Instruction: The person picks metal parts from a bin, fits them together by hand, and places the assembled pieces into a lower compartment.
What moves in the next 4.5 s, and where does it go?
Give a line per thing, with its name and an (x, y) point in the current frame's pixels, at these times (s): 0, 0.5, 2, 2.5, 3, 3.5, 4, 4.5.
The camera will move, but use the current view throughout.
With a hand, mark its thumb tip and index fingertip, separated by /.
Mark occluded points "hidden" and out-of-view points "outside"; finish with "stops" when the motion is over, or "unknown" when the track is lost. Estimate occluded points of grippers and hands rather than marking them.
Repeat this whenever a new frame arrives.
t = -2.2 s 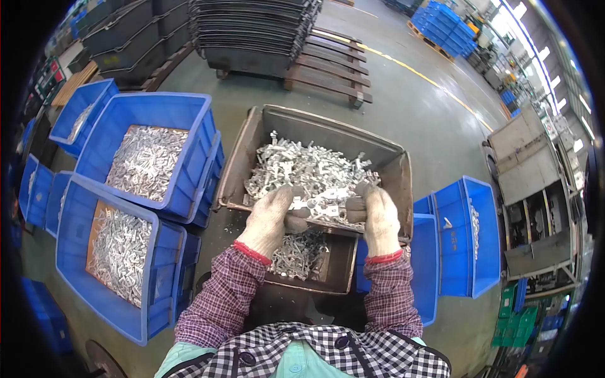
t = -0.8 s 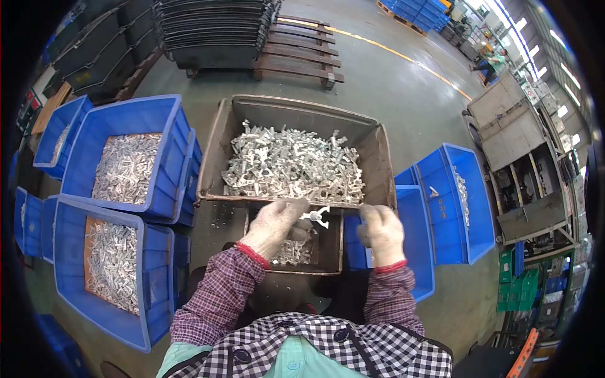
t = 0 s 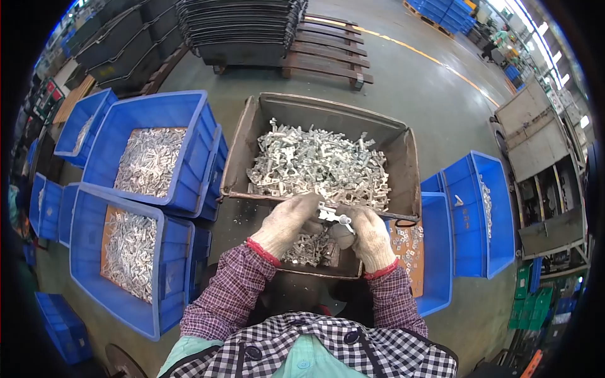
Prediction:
silver forked metal casting: hidden hidden hidden (328, 167) (305, 192) (320, 189) (331, 225) (337, 236)
left hand: (313, 199)/(319, 202) (239, 171)/(254, 171) (254, 161)/(274, 165) (304, 188)/(287, 166) (294, 187)/(295, 178) (315, 194)/(317, 183) (311, 199)/(314, 204) (303, 191)/(309, 202)
right hand: (354, 213)/(341, 211) (321, 249)/(315, 243) (348, 175)/(354, 173) (339, 161)/(328, 160) (343, 188)/(336, 180) (341, 195)/(334, 184) (356, 209)/(346, 207) (353, 212)/(345, 206)

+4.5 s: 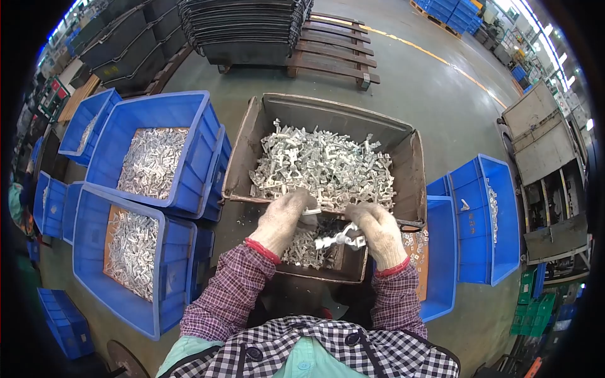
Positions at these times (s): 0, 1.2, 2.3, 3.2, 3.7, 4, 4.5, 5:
silver forked metal casting: (340, 239) (312, 262) (308, 249) (331, 225) (331, 224) (321, 214) (331, 223) (342, 232)
left hand: (307, 193)/(313, 205) (319, 214)/(326, 222) (249, 171)/(265, 172) (321, 213)/(318, 217) (319, 210)/(325, 216) (307, 202)/(307, 202) (322, 209)/(327, 212) (333, 224)/(332, 222)
right hand: (357, 215)/(349, 209) (321, 233)/(317, 233) (325, 228)/(315, 223) (353, 205)/(337, 203) (360, 200)/(337, 205) (344, 211)/(340, 205) (347, 201)/(334, 208) (412, 222)/(407, 210)

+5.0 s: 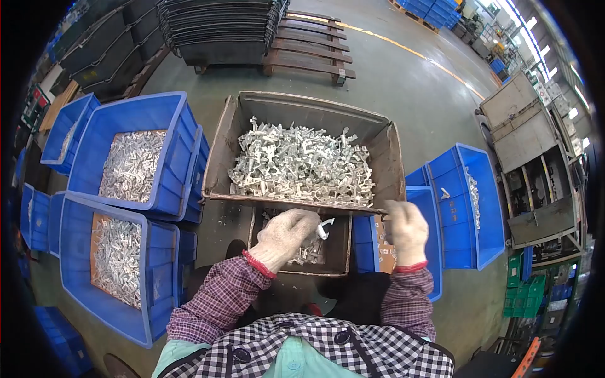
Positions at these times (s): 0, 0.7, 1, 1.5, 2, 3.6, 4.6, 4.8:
silver forked metal casting: hidden hidden hidden hidden hidden (322, 222) (311, 231) (315, 227)
left hand: (313, 221)/(312, 219) (310, 218)/(305, 211) (308, 220)/(307, 214) (314, 220)/(313, 213) (316, 225)/(316, 213) (311, 214)/(312, 213) (299, 207)/(309, 217) (297, 214)/(300, 208)
right hand: (393, 214)/(388, 202) (329, 169)/(337, 166) (372, 162)/(374, 160) (362, 165)/(361, 160) (355, 171)/(352, 170) (375, 213)/(373, 213) (327, 218)/(321, 211) (328, 218)/(326, 209)

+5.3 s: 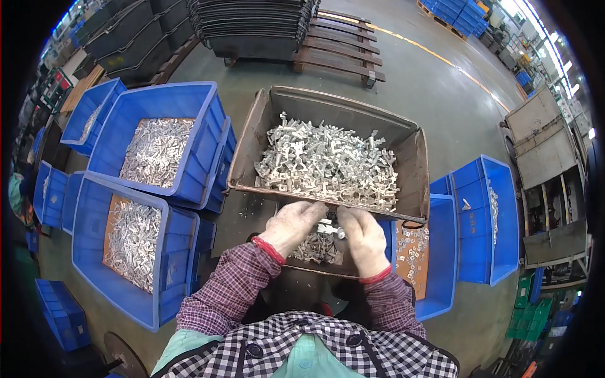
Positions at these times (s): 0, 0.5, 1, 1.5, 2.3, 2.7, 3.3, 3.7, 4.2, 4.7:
left hand: (322, 205)/(318, 210) (222, 161)/(260, 159) (287, 160)/(304, 166) (301, 165)/(310, 170) (307, 178)/(316, 181) (286, 169)/(295, 170) (290, 168)/(298, 168) (305, 178)/(305, 177) (260, 161)/(270, 159) (269, 164)/(280, 166)
right hand: (340, 223)/(342, 212) (332, 252)/(339, 241) (408, 176)/(408, 171) (395, 169)/(399, 162) (343, 166)/(342, 156) (356, 169)/(359, 165) (339, 183)/(349, 183) (337, 174)/(341, 168) (321, 182)/(329, 174) (315, 175)/(325, 173)

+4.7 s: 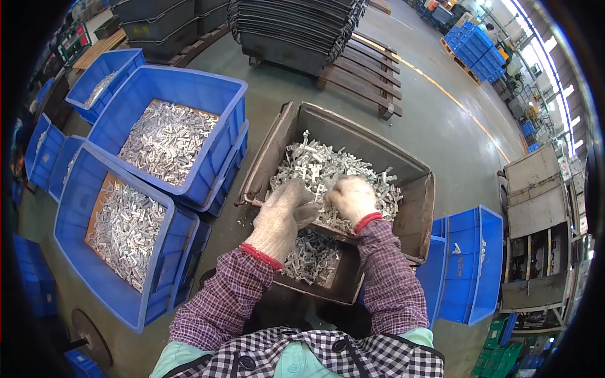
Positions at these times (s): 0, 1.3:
left hand: (295, 182)/(301, 184) (341, 246)/(341, 215)
right hand: (329, 198)/(338, 197) (365, 251)/(366, 244)

